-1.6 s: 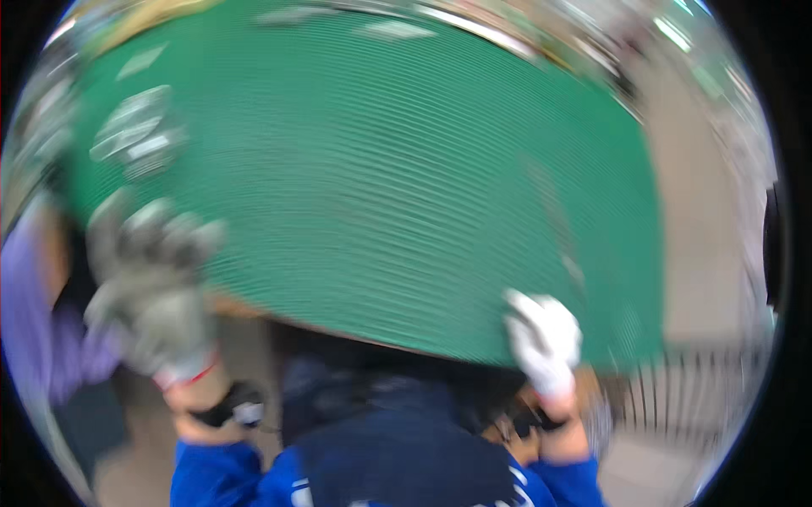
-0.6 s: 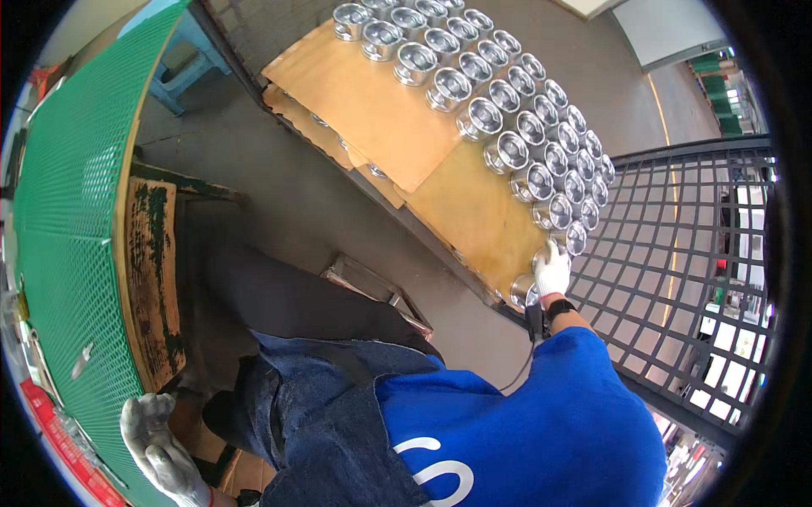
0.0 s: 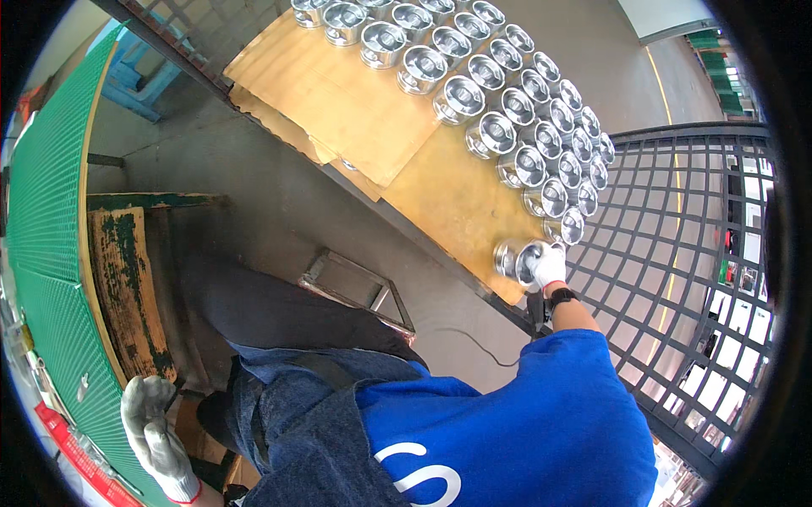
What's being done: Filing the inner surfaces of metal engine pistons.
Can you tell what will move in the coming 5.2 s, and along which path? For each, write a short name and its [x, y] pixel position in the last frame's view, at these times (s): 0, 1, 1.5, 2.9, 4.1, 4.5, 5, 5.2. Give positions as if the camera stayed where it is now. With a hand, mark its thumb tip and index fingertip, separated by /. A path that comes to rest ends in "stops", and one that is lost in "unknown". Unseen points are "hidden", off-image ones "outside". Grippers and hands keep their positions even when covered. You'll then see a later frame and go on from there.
flat metal hand file: [82, 387] [82, 387] [82, 387] [87, 344] [65, 339] [118, 347] [186, 458] [205, 457]
shiny aluminium piston: hidden hidden hidden [126, 471] [154, 472] [156, 477] [178, 481] [175, 492]
left hand: [147, 425]/[133, 374] [198, 419]/[177, 382] [176, 442]/[162, 415] [161, 485]/[135, 481] [171, 475]/[157, 475] [151, 476]/[141, 467] [173, 475]/[159, 464] [169, 483]/[158, 468]
right hand: [527, 256]/[534, 247] [526, 222]/[531, 203] [469, 236]/[469, 200] [86, 340]/[82, 347] [94, 386]/[76, 361] [160, 388]/[136, 368] [186, 460]/[169, 463] [197, 454]/[178, 463]

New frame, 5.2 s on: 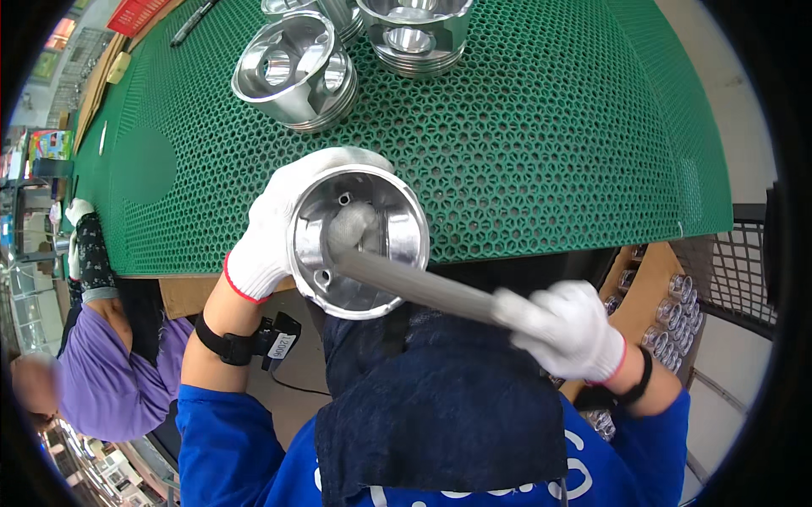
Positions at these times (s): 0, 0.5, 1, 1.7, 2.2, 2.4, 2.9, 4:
flat metal hand file: [425, 288] [411, 232] [487, 111] [324, 171] [357, 134] [438, 239] [526, 74] [563, 78]
shiny aluminium piston: [359, 241] [361, 246] [279, 216] [358, 223] [366, 236] [370, 241] [346, 245] [58, 216]
shiny aluminium piston: [296, 72] [296, 72] [296, 72] [296, 72] [296, 72] [296, 72] [296, 72] [323, 46]
left hand: [368, 217]/[373, 172] [383, 225]/[396, 183] [378, 292]/[230, 173] [361, 191]/[373, 161] [384, 227]/[381, 174] [392, 238]/[402, 180] [319, 229]/[332, 161] [339, 99]/[308, 51]
right hand: [506, 329]/[476, 286] [524, 277]/[489, 226] [553, 210]/[537, 157] [473, 272]/[437, 217] [480, 217]/[443, 155] [524, 287]/[494, 238] [576, 184]/[554, 128] [588, 177]/[576, 126]

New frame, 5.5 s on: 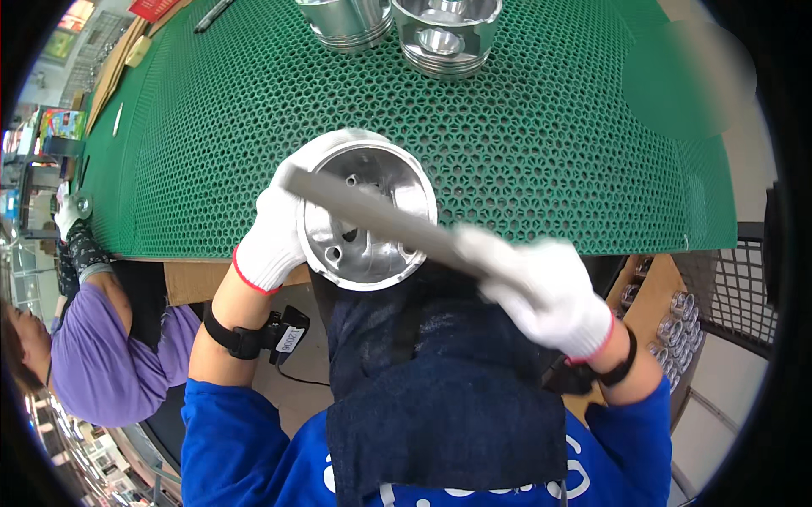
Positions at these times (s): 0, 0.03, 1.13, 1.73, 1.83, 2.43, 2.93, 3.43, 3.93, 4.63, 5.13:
flat metal hand file: [381, 219] [352, 185] [528, 111] [460, 243] [353, 222] [453, 261] [532, 92] [560, 81] [553, 105] [482, 201] [440, 260]
shiny aluminium piston: [367, 213] [365, 213] [308, 194] [373, 196] [358, 194] [362, 223] [361, 216] [364, 212] [207, 201] [84, 201] [84, 201]
shiny aluminium piston: [346, 20] [346, 20] [346, 20] [346, 20] [346, 20] [346, 20] [346, 20] [346, 20] [346, 20] [346, 20] [361, 212]
left hand: [370, 199]/[368, 140] [370, 201]/[368, 140] [328, 200]/[235, 144] [365, 202]/[355, 143] [353, 185]/[351, 134] [373, 208]/[379, 164] [352, 198]/[335, 113] [331, 272]/[357, 233] [191, 80]/[172, 45] [284, 214]/[255, 159] [348, 205]/[359, 140]
right hand: [484, 291]/[462, 232] [460, 267]/[432, 203] [579, 208]/[558, 167] [534, 313]/[524, 258] [477, 282]/[447, 231] [541, 310]/[514, 264] [586, 183]/[563, 133] [597, 191]/[587, 136] [582, 212]/[571, 158] [555, 280]/[542, 227] [512, 317]/[496, 269]

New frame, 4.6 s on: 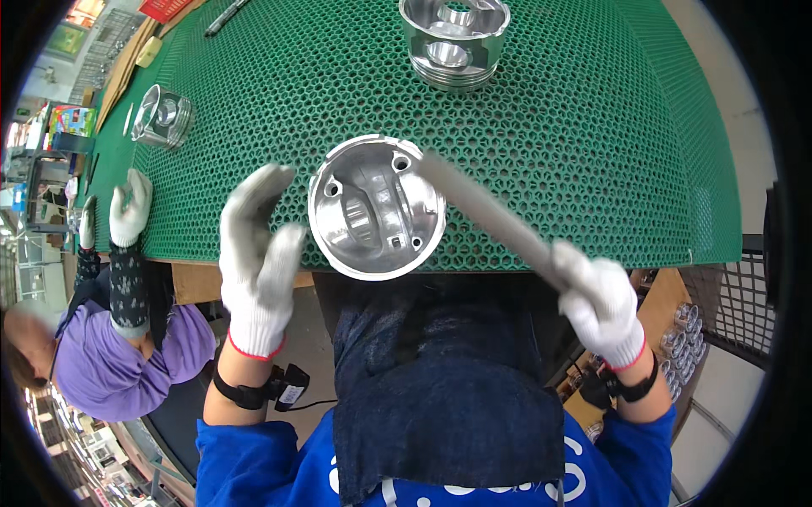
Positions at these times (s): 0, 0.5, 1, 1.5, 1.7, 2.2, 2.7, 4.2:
flat metal hand file: [492, 218] [450, 275] [404, 234] [522, 138] [513, 169] [359, 177] [455, 245] [575, 113]
shiny aluminium piston: [377, 208] [375, 225] [371, 245] [365, 187] [398, 195] [382, 218] [390, 232] [116, 154]
left hand: [299, 227]/[271, 171] [362, 219]/[374, 153] [393, 232]/[401, 183] [357, 243]/[255, 157] [385, 269]/[303, 158] [382, 216]/[380, 159] [406, 214]/[407, 174] [184, 116]/[160, 98]
right hand: [560, 297]/[550, 246] [517, 332]/[504, 286] [498, 300]/[476, 246] [569, 249]/[558, 195] [564, 277]/[558, 224] [468, 272]/[446, 210] [541, 305]/[520, 255] [598, 206]/[596, 154]

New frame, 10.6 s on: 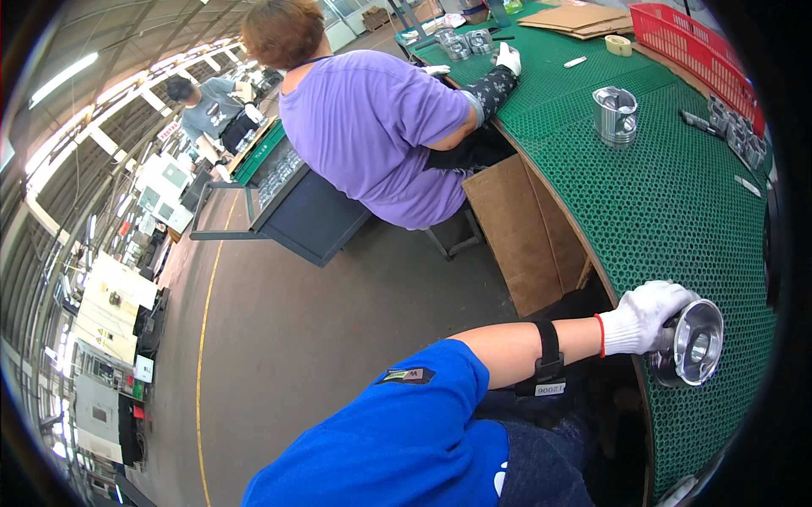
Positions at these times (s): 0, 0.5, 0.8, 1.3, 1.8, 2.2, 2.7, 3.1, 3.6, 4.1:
flat metal hand file: hidden hidden hidden [713, 418] [687, 333] [695, 307] [713, 327] [712, 385] [682, 348] [718, 308]
shiny aluminium piston: [686, 343] [686, 337] [687, 327] [670, 345] [660, 362] [656, 363] [656, 362] [690, 337] [672, 355] [669, 364]
left hand: [673, 342]/[693, 301] [672, 332]/[692, 298] [674, 324]/[692, 293] [676, 347]/[693, 319] [664, 365]/[684, 337] [667, 368]/[683, 353] [667, 356]/[691, 329] [655, 371]/[687, 272] [661, 366]/[699, 336] [679, 369]/[692, 352]

